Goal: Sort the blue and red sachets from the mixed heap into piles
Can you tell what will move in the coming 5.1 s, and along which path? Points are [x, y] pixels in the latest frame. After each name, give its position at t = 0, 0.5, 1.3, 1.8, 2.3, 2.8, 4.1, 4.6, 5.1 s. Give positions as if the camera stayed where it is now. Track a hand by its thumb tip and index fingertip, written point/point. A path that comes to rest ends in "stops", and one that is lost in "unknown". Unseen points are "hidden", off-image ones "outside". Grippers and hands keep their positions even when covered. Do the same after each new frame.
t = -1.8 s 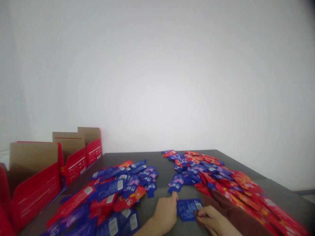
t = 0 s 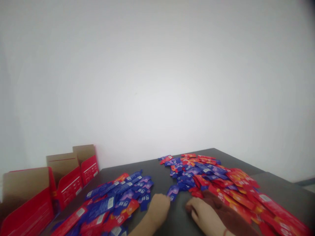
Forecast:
brown cloth: [230, 218] [235, 226] [229, 221] [225, 219] [232, 213] [232, 218] [236, 221] [231, 220] [223, 215]
blue sachet: [173, 193] [185, 219] [195, 203] [195, 203] [189, 207] [184, 212] [189, 211] [184, 210] [180, 211]
left hand: [166, 205]/[169, 207] [175, 232]/[178, 226] [175, 228]/[180, 209] [180, 232]/[173, 195] [181, 231]/[176, 197] [176, 218]/[182, 212] [174, 219]/[180, 210] [171, 223]/[175, 207] [170, 230]/[176, 208]
right hand: [195, 207]/[187, 208] [192, 208]/[188, 209] [190, 218]/[184, 219] [187, 215]/[180, 217] [201, 207]/[197, 208] [192, 209]/[188, 213] [203, 203]/[196, 196] [195, 197]/[191, 199] [188, 218]/[184, 223]

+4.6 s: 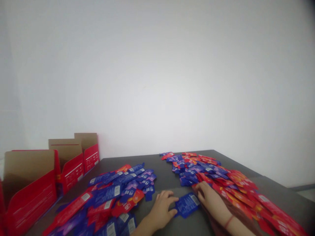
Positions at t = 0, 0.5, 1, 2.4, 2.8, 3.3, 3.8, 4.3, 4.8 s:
brown cloth: [234, 216] [225, 211] [226, 210] hidden hidden hidden hidden hidden hidden
blue sachet: [188, 204] [184, 204] [184, 205] [151, 193] [147, 184] hidden hidden hidden hidden
heap of red and blue sachets: [210, 174] [210, 174] [210, 174] [210, 174] [210, 174] [210, 174] [197, 175] [197, 182] [195, 181]
left hand: [175, 214]/[178, 200] [173, 220]/[180, 202] [172, 220]/[180, 202] [169, 190]/[172, 190] [150, 177]/[153, 178] [170, 155]/[170, 153] [179, 158]/[177, 157] [187, 168]/[185, 165] [174, 159]/[170, 152]
right hand: [198, 192]/[195, 195] [191, 212]/[186, 215] [194, 198]/[190, 203] unknown

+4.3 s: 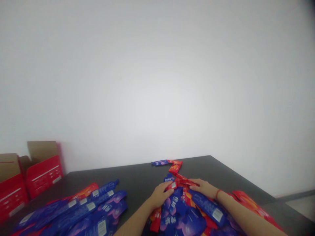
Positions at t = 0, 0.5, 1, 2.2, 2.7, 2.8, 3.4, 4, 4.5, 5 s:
heap of red and blue sachets: [187, 210] [185, 205] [182, 213] outside outside [211, 229] [212, 235] stops
left hand: [172, 191]/[172, 183] [160, 173]/[156, 162] [167, 182]/[165, 175] [158, 216]/[156, 203] [162, 216]/[158, 205] [164, 217]/[159, 205] outside outside outside outside
right hand: [189, 187]/[186, 182] [178, 169]/[178, 164] [173, 180]/[172, 175] outside outside outside outside outside outside outside

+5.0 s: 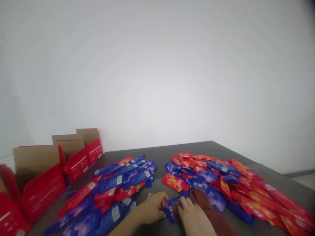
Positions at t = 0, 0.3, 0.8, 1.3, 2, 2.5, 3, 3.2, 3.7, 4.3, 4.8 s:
brown cloth: [213, 214] [205, 211] [218, 205] [211, 200] [212, 200] [214, 200] [210, 195] [210, 197] [212, 199] [216, 195] [218, 197]
blue sachet: [174, 207] [171, 209] [176, 209] [175, 209] [176, 208] [178, 209] [178, 205] [176, 206] [175, 204] [181, 203] [182, 204]
left hand: [162, 219]/[167, 205] [159, 214]/[169, 204] [161, 213]/[174, 207] [159, 214]/[168, 199] [160, 214]/[168, 201] [170, 228]/[173, 207] [166, 217]/[170, 208] [165, 209]/[169, 206] [162, 210]/[167, 207] [172, 214]/[171, 208] [171, 213]/[169, 208]
right hand: [185, 212]/[178, 210] [178, 210]/[173, 208] [194, 204]/[188, 205] [188, 197]/[182, 198] [189, 201]/[183, 201] [194, 203]/[186, 200] [187, 200]/[183, 202] [184, 202]/[179, 203] [185, 203]/[180, 205] [195, 205]/[188, 208] [194, 200]/[188, 201]

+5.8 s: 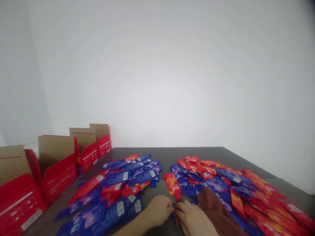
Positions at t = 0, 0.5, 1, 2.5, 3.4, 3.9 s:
brown cloth: [217, 212] [229, 210] [225, 211] [206, 214] [212, 208] [216, 204]
blue sachet: [187, 212] [185, 213] [189, 210] [178, 209] [181, 213] [177, 200]
left hand: [170, 210]/[169, 216] [172, 209]/[169, 212] [173, 208]/[169, 212] [163, 209]/[162, 215] [163, 207]/[162, 214] [167, 195]/[164, 199]
right hand: [184, 219]/[176, 215] [204, 216]/[192, 206] [200, 224]/[186, 215] [172, 233]/[167, 229] unknown

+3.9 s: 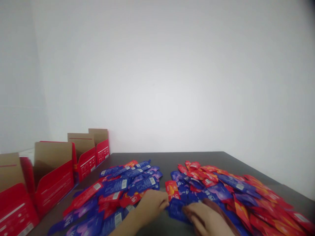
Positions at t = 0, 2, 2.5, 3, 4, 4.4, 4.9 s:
brown cloth: [219, 214] hidden [225, 214] [205, 224] [224, 226] [232, 227] hidden
blue sachet: [178, 210] [182, 220] [153, 198] [139, 181] [131, 193] stops
red sachet: [172, 190] [172, 190] [172, 190] [172, 190] [189, 231] [184, 229] [183, 231]
left hand: [167, 205]/[165, 209] [183, 234]/[181, 211] [154, 208]/[157, 199] [144, 192]/[146, 182] [174, 235]/[187, 215] [171, 227]/[171, 216] [168, 228]/[168, 219]

